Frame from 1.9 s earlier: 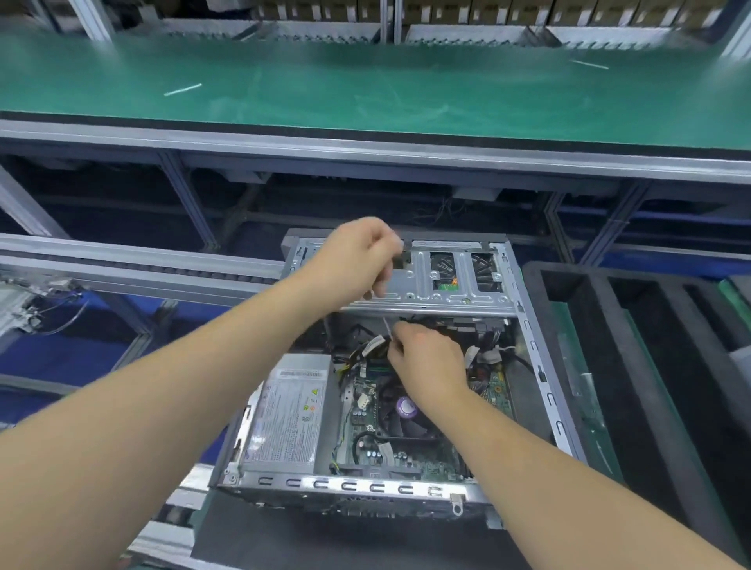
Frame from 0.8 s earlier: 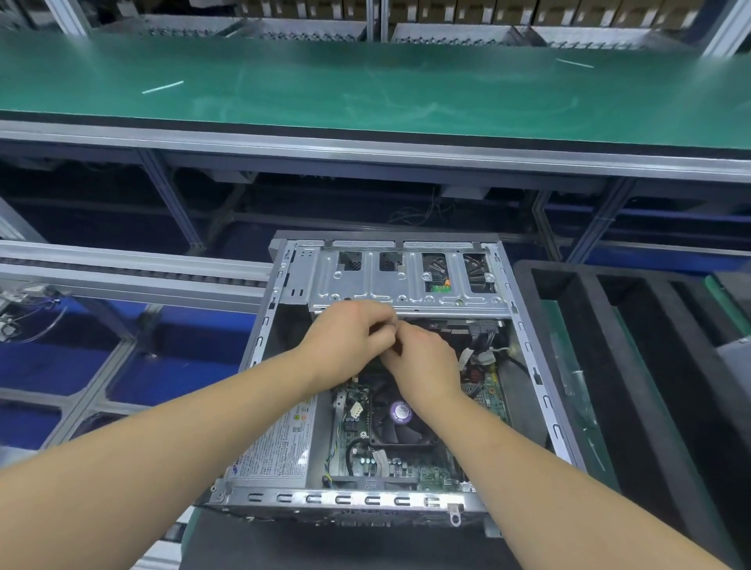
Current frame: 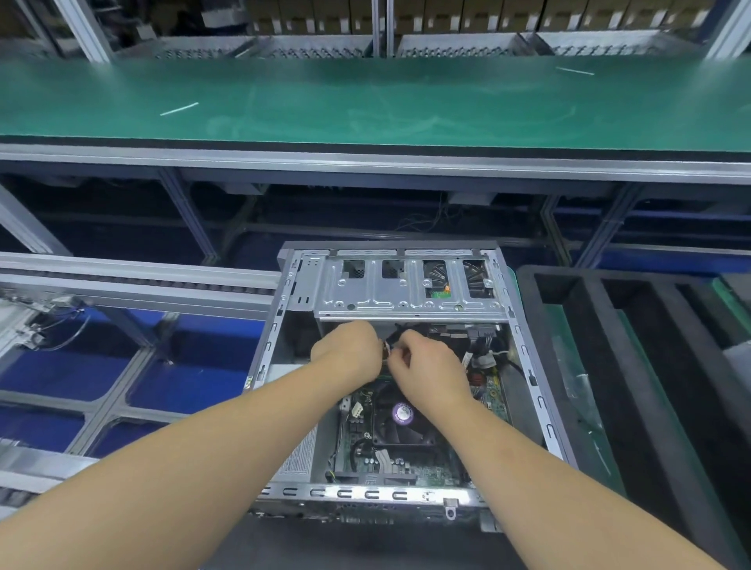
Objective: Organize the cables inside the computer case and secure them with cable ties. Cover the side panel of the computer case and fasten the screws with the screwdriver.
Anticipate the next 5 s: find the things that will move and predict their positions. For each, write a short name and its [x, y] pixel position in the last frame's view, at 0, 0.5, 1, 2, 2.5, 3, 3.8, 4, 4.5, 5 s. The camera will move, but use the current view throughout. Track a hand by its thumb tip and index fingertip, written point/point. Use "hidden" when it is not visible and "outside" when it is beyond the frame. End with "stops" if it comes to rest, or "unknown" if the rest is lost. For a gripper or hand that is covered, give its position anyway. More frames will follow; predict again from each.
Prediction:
clear ribbed air cushion: hidden hidden hidden hidden outside outside outside outside outside [6, 372]
left hand: [372, 338]/[366, 350] [349, 343]/[348, 349] [365, 351]/[387, 326] [316, 377]/[332, 365] [267, 517]/[266, 471] unknown
right hand: [395, 350]/[400, 356] [387, 332]/[397, 347] [391, 336]/[409, 362] [437, 316]/[435, 329] [395, 370]/[394, 381] outside outside unknown

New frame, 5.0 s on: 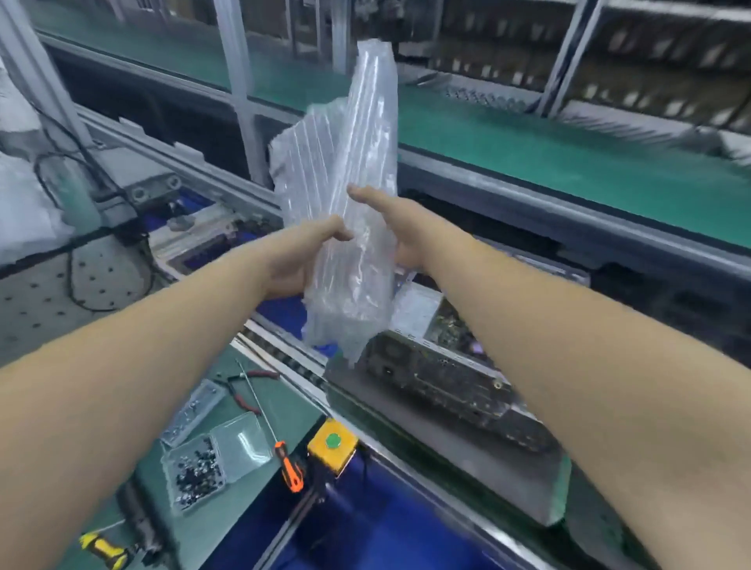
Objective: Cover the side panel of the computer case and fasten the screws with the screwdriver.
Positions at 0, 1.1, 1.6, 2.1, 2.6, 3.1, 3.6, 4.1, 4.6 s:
clear ribbed air cushion: [356, 212] [498, 318] [498, 316] [506, 333] [506, 325] [510, 354] [513, 358] [522, 347] [500, 348]
thin white plastic sheet: hidden [600, 339] [601, 323] [638, 323] [641, 322] [640, 337] [595, 386] [655, 221] [498, 291]
left hand: [351, 243]/[365, 254] [511, 307]/[495, 291] [481, 323]/[473, 322] [467, 319]/[461, 320] [498, 313]/[481, 293] [485, 376]/[511, 331] [489, 379]/[521, 323] [492, 372]/[521, 314] [493, 340]/[488, 341]
right hand: [340, 191]/[358, 207] [540, 284]/[558, 298] [483, 338]/[484, 337] [508, 329]/[511, 335] [548, 283]/[540, 248] [526, 353]/[536, 354] [574, 365]/[595, 356] [664, 164]/[676, 172] [529, 290]/[538, 286]

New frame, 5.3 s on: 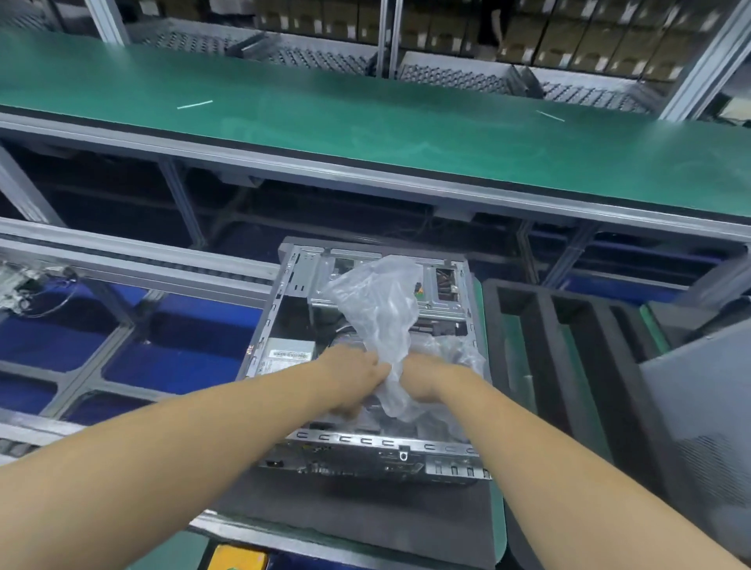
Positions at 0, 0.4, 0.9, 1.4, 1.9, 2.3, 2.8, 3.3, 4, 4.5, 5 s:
dark gray computer side panel: [716, 429] [716, 429] [716, 429] [716, 429] [716, 429] [716, 429] [716, 429] [716, 429] [716, 429] [716, 429] outside
clear ribbed air cushion: [417, 405] [387, 406] [393, 379] stops
thin white plastic sheet: [381, 323] [364, 322] [385, 325] [368, 315] [351, 282] [124, 445] outside [31, 550] [180, 569] stops
left hand: [352, 402]/[374, 373] [360, 406]/[367, 383] [328, 402]/[331, 370] [348, 396]/[335, 377] [380, 308]/[358, 238] [102, 387]/[115, 380] outside [17, 465]/[67, 429] [458, 324]/[464, 338] outside outside
right hand: [394, 381]/[391, 385] [432, 368]/[420, 360] [437, 380]/[433, 375] [435, 341]/[426, 343] [353, 262]/[348, 267] [95, 381]/[104, 381] outside [121, 451]/[119, 433] [618, 336]/[610, 343] outside outside

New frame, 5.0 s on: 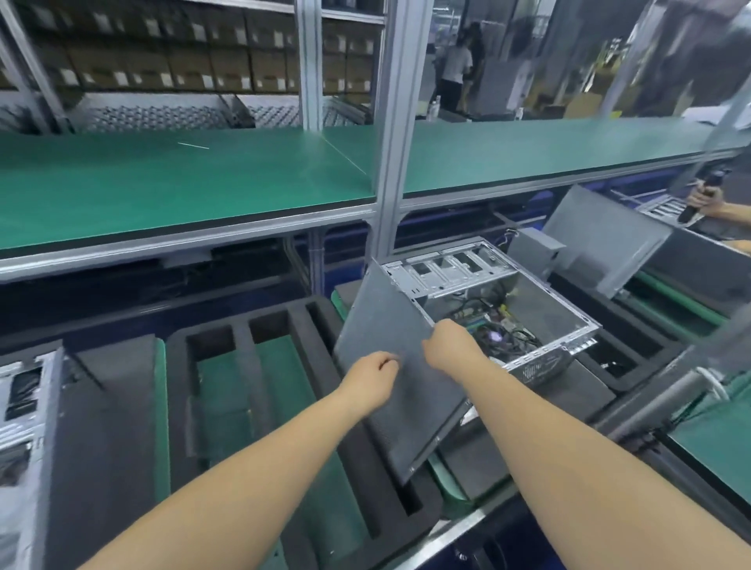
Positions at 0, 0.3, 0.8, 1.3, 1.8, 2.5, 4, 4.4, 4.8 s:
dark gray computer side panel: [401, 370] [388, 341] [63, 338] outside outside outside outside outside outside
left hand: [389, 363]/[401, 366] [350, 341]/[355, 358] outside outside outside outside outside outside outside
right hand: [428, 342]/[436, 344] [420, 300]/[420, 302] [208, 395]/[161, 394] outside/[119, 468] outside outside outside outside outside

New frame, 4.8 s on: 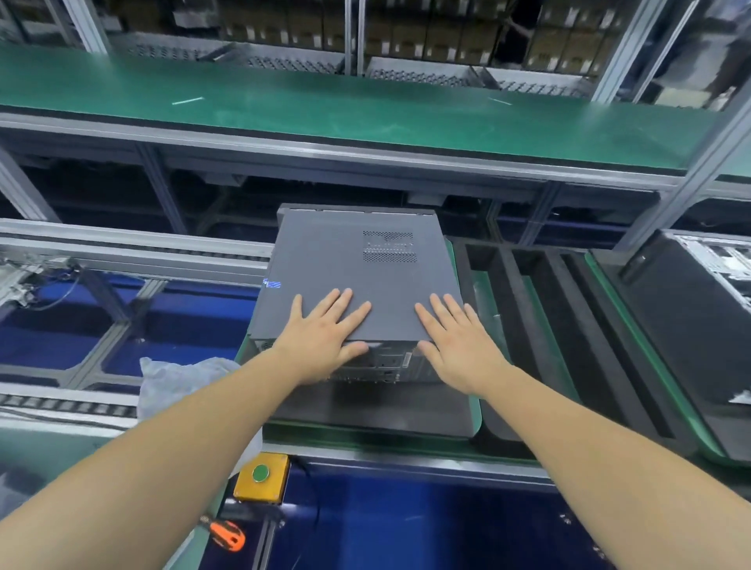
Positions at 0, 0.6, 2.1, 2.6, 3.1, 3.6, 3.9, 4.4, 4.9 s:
left hand: [366, 339]/[364, 298] [319, 341]/[286, 281] [378, 327]/[363, 283] [305, 331]/[267, 276] [298, 337]/[269, 296] [305, 330]/[271, 306] [302, 327]/[271, 309] [307, 334]/[272, 306] [304, 330]/[266, 305]
right hand: [420, 336]/[420, 301] [422, 337]/[459, 293] [400, 336]/[409, 291] [422, 339]/[455, 293] [422, 337]/[453, 294] [431, 340]/[446, 317] [433, 334]/[457, 333] [427, 340]/[459, 330] [435, 335]/[464, 333]

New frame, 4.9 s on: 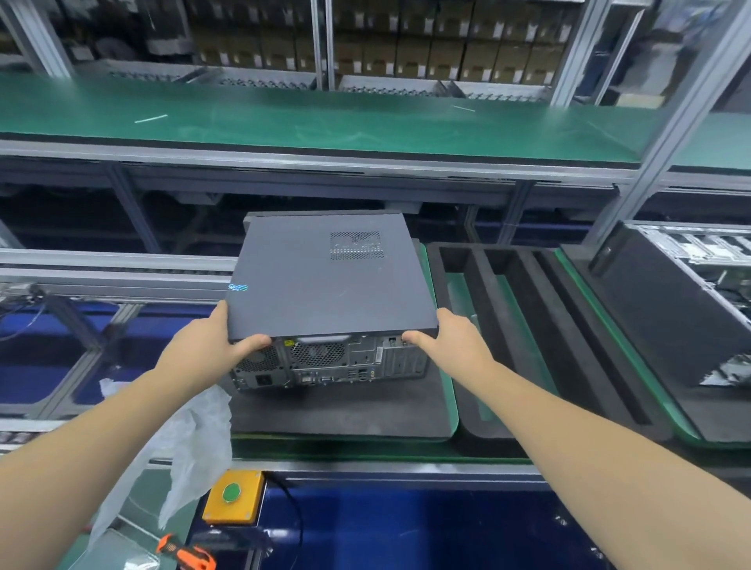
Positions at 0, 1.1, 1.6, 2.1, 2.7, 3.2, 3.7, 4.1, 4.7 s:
left hand: [267, 335]/[229, 312] [269, 336]/[258, 296] [260, 286]/[239, 290] [261, 294]/[238, 271] [293, 337]/[285, 293] [280, 327]/[239, 276] [278, 327]/[244, 285] [266, 342]/[234, 298] [272, 352]/[263, 302]
right hand: [404, 331]/[434, 328] [412, 336]/[408, 293] [400, 280]/[422, 271] [370, 299]/[383, 272] [365, 324]/[381, 307] [377, 328]/[413, 267] [381, 330]/[416, 276] [389, 344]/[419, 289] [406, 347]/[404, 297]

